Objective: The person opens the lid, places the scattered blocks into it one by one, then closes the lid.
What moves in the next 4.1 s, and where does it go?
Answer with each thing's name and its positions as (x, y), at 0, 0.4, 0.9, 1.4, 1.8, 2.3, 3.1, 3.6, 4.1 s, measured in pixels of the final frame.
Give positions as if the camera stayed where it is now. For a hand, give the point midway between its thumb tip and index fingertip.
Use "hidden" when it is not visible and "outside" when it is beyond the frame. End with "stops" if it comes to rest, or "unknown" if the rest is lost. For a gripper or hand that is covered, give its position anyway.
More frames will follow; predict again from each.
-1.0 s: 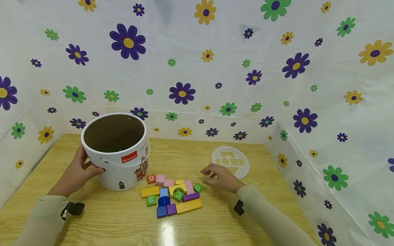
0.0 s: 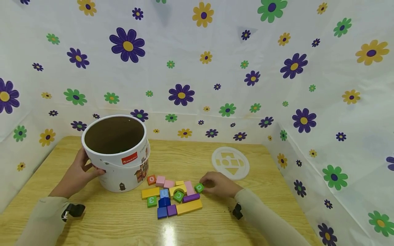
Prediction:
green cube with a white character: (199, 187) (204, 171) (199, 142) (168, 130) (144, 128) hidden hidden hidden hidden
right hand: (202, 185) (207, 170) (202, 142) (173, 130) (151, 129) (141, 136) (194, 159) (201, 186) (198, 194)

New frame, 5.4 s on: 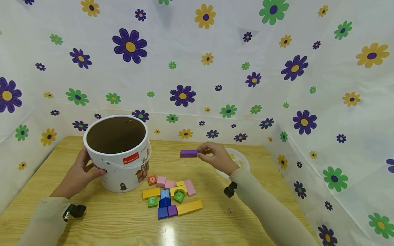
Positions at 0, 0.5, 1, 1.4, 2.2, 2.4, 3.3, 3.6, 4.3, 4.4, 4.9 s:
long purple block: (189, 154) (151, 129) (130, 136) hidden hidden hidden hidden hidden hidden hidden hidden
long pink block: (190, 187) (190, 187) (190, 187) (190, 187) (190, 187) (189, 186) (197, 180) stops
right hand: (198, 154) (163, 130) (143, 134) (161, 140) (191, 182) (190, 186) (203, 179) (204, 178) (204, 178) (204, 178) (203, 175)

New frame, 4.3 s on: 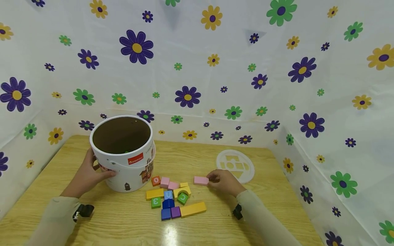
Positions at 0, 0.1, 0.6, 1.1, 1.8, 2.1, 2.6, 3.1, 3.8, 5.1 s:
long pink block: (201, 180) (202, 180) (201, 178) (170, 136) (139, 142) hidden hidden hidden hidden hidden
long flat yellow block: (193, 209) (193, 209) (193, 209) (193, 209) (193, 209) (193, 209) (193, 209) (193, 209) (193, 207) (179, 134)
right hand: (208, 180) (208, 179) (207, 176) (180, 138) (145, 140) (153, 142) (192, 166) (203, 198) (204, 203) (192, 137)

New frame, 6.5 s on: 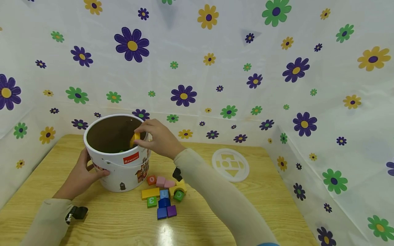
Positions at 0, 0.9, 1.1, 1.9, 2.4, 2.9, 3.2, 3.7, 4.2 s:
yellow arch block: (177, 188) (177, 188) (177, 188) (178, 187) (177, 187) (178, 186) (183, 180) (178, 148) (144, 123)
right hand: (139, 138) (185, 162) (188, 174) (186, 185) (185, 186) (186, 185) (190, 179) (186, 150) (156, 127)

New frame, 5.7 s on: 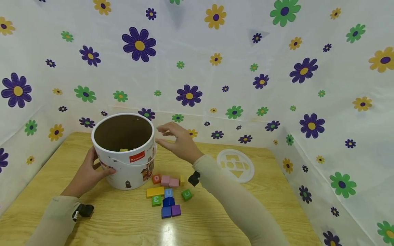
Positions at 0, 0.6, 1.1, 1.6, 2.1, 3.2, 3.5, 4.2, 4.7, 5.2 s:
green cube with a white character: (187, 195) (187, 195) (188, 195) (191, 180) (185, 141) (135, 139) hidden hidden hidden hidden
right hand: (160, 136) (193, 180) (190, 192) (195, 177) (189, 141) (144, 131) (157, 132) (185, 176) stops

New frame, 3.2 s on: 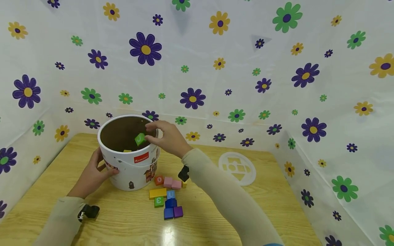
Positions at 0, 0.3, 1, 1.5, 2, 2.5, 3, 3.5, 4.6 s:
small yellow block: (184, 184) (184, 184) (184, 184) (185, 180) (186, 179) (186, 178) (186, 178) (183, 146) hidden
right hand: (149, 133) (161, 133) (187, 178) (187, 179) (187, 179) (187, 179) (187, 178) (183, 148) (164, 140)

